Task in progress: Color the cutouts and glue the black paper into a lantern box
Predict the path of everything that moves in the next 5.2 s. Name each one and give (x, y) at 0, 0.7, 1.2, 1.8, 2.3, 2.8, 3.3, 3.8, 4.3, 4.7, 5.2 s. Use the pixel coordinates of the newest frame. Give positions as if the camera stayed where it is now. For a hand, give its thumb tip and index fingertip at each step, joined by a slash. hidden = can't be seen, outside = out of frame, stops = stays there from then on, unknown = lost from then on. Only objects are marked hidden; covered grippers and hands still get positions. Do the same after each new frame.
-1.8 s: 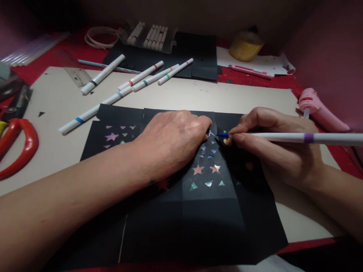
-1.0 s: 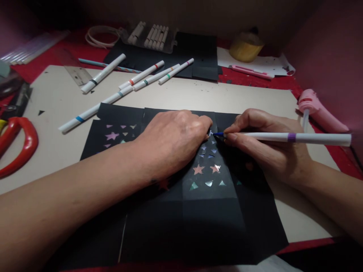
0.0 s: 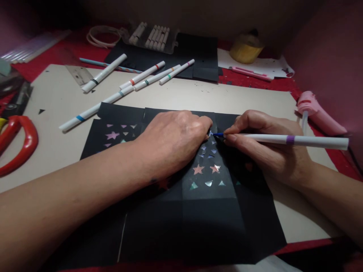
white marker with purple band and blue tip: (281, 140) (275, 138) (274, 140) (273, 138) (277, 137) (276, 141) (278, 142) (281, 140) (280, 140) (286, 140) (284, 140)
right hand: (227, 135)/(233, 142) (223, 135)/(227, 140) (225, 135)/(229, 140) (225, 132)/(228, 136) (228, 132)/(228, 135) (225, 135)/(226, 140) (225, 137)/(228, 143) (227, 135)/(229, 139) (227, 135)/(231, 140) (229, 136)/(234, 142) (229, 135)/(231, 140)

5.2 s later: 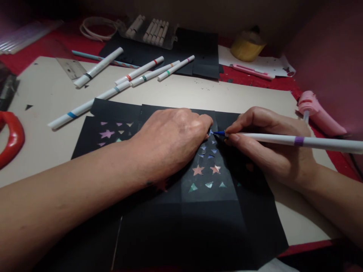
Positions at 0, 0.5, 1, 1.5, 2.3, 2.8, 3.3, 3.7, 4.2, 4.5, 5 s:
white marker with purple band and blue tip: (289, 141) (283, 144) (288, 144) (280, 145) (284, 145) (282, 144) (283, 143) (278, 142) (313, 131) (327, 118) (320, 114)
right hand: (230, 135)/(233, 140) (229, 137)/(231, 141) (233, 139)/(234, 142) (230, 138)/(230, 143) (232, 138)/(230, 142) (231, 137)/(231, 140) (232, 136)/(231, 139) (227, 136)/(229, 140) (243, 122)/(251, 122) (257, 108)/(266, 106) (258, 103)/(265, 102)

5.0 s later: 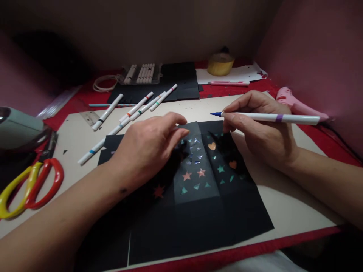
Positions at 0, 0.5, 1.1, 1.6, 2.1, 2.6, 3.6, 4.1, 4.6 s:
white marker with purple band and blue tip: (267, 117) (291, 114) (275, 130) (250, 137) (240, 149) (237, 150) (239, 153) (235, 153) (234, 153)
small white marker cap: hidden (160, 148) (174, 159) (180, 164) (183, 165) (183, 165) hidden hidden hidden
left hand: (181, 129)/(183, 125) (168, 153)/(174, 150) (173, 168)/(187, 153) (178, 174)/(191, 158) (181, 175)/(191, 154) (182, 173)/(191, 155) (182, 172)/(189, 156) stops
right hand: (223, 116)/(227, 115) (241, 115)/(242, 114) (229, 133)/(233, 135) (210, 143)/(213, 147) (203, 150)/(202, 154) stops

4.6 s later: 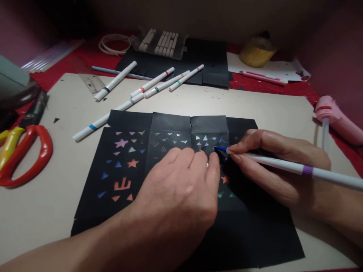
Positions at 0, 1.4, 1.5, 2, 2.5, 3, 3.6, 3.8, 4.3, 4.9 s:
white marker with purple band and blue tip: (293, 167) (293, 166) (293, 165) (294, 167) (297, 166) (294, 168) (293, 170) (293, 170) (303, 165) (301, 164)

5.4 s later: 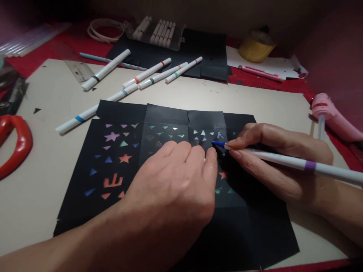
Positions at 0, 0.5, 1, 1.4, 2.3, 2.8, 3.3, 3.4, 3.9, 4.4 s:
white marker with purple band and blue tip: (295, 162) (321, 156) (331, 161) (318, 161) (311, 161) (309, 160) (312, 161) (313, 161) (309, 159) (314, 160)
left hand: (203, 170)/(210, 150) (201, 169)/(211, 151) (201, 168)/(213, 153) (200, 167)/(212, 150) (201, 167)/(211, 150) (201, 164)/(211, 149) stops
right hand: (232, 151)/(230, 153) (247, 145)/(248, 147) (251, 149)/(253, 154) (248, 149)/(249, 157) (246, 150)/(247, 158) (244, 149)/(243, 156) (246, 150)/(246, 158) (247, 150)/(248, 158) (241, 149)/(244, 155) (247, 151)/(250, 159)

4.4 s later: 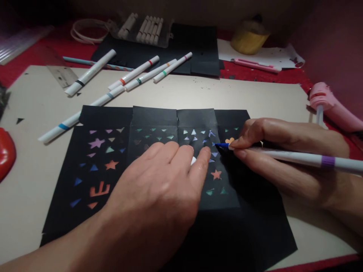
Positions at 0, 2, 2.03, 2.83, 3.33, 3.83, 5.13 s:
white marker with purple band and blue tip: (307, 159) (334, 142) (333, 141) (337, 126) (319, 156) (299, 155) (270, 118)
left hand: (189, 167)/(205, 151) (156, 101)/(167, 118) (155, 102)/(166, 118) (173, 127)/(186, 132) (181, 156)/(190, 150) (184, 165)/(192, 151) (186, 165)/(194, 152)
right hand: (238, 151)/(242, 159) (263, 119)/(256, 102) (263, 119)/(256, 102) (277, 109)/(262, 91) (241, 142)/(246, 129) (232, 145)/(231, 145) (213, 131)/(217, 141)

